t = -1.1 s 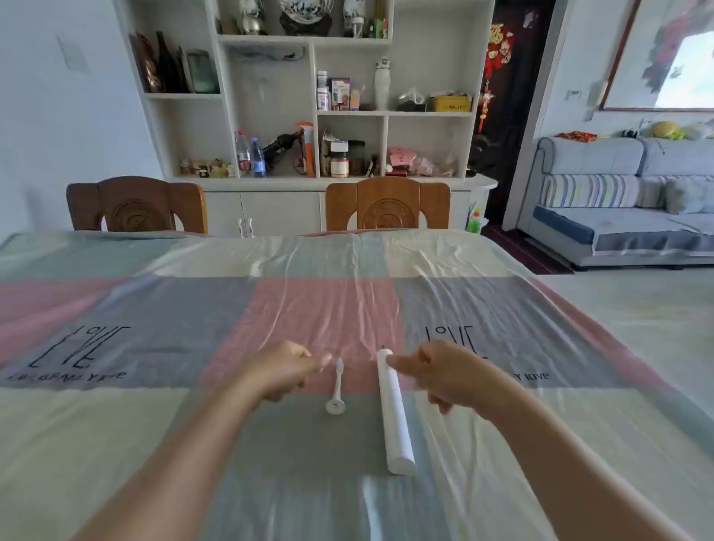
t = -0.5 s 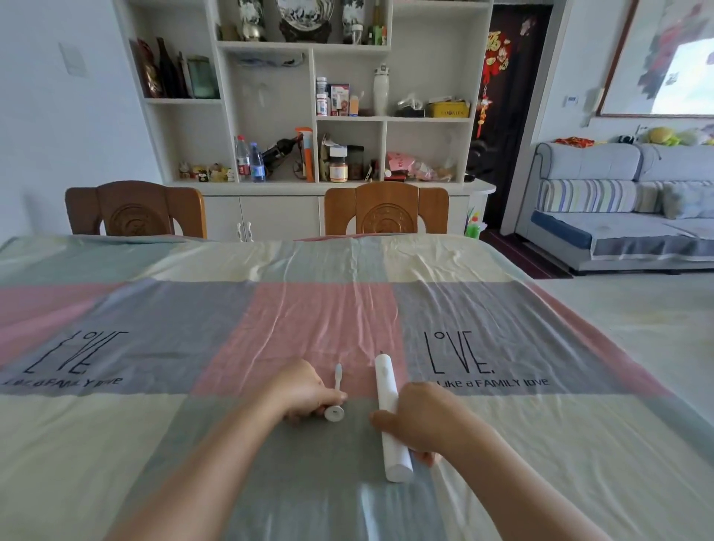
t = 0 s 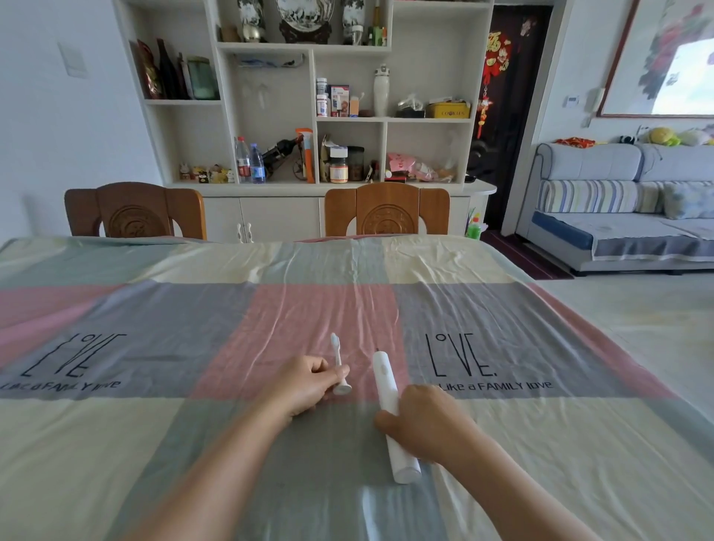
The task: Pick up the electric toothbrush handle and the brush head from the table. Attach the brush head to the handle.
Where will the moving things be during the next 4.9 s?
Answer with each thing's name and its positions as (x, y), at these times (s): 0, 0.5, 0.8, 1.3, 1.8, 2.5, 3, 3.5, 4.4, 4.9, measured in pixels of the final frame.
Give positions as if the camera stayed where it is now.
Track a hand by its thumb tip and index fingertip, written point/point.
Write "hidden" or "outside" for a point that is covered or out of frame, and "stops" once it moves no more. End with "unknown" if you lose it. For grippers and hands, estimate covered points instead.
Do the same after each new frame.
white electric toothbrush handle: (394, 416) (385, 393) (379, 380) (365, 378) (357, 385) stops
white toothbrush head: (339, 365) (315, 335) (305, 325) (284, 315) (280, 310) (288, 303) (290, 302) (293, 303) stops
left hand: (350, 364)/(336, 387) (326, 332)/(326, 346) (313, 323)/(317, 334) (296, 313)/(303, 320) (289, 308)/(296, 316) (296, 302)/(306, 320) (300, 303)/(311, 318) (307, 307)/(312, 319) (313, 312)/(321, 323) (312, 314)/(319, 323)
right hand: (379, 413)/(407, 421) (377, 398)/(399, 401) (372, 387)/(391, 387) (363, 398)/(377, 386) (357, 409)/(365, 387) (356, 408)/(366, 388) (355, 407)/(371, 398) (352, 404)/(372, 396) (351, 404)/(375, 400) (353, 402)/(380, 403)

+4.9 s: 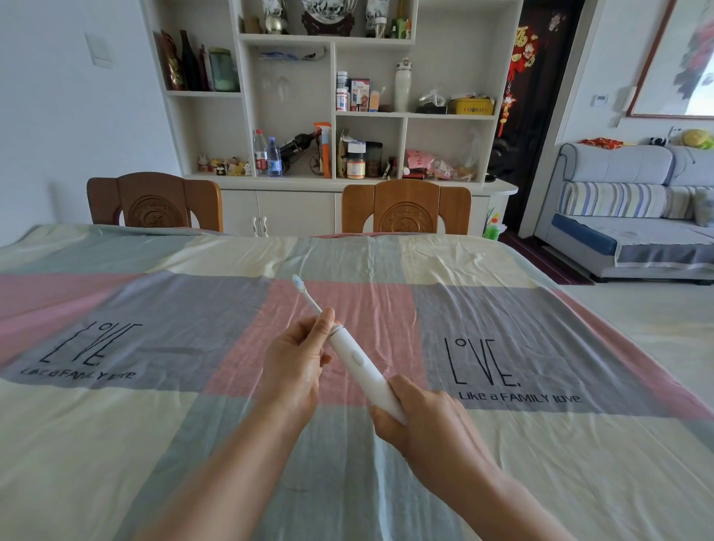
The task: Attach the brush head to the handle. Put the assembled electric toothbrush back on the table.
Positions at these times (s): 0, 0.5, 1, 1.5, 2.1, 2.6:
white electric toothbrush handle: (375, 388) (375, 387) (374, 388) (380, 391) (398, 423) (399, 434)
white toothbrush head: (315, 303) (316, 305) (317, 307) (335, 305) (392, 329) (392, 346)
left hand: (332, 314)/(338, 323) (335, 316)/(337, 330) (336, 317)/(338, 329) (338, 324)/(349, 327) (387, 361)/(393, 353) (397, 371)/(410, 371)
right hand: (371, 409)/(400, 411) (371, 410)/(398, 414) (371, 408)/(393, 411) (371, 403)/(398, 421) (382, 399)/(391, 400) (380, 409)/(398, 400)

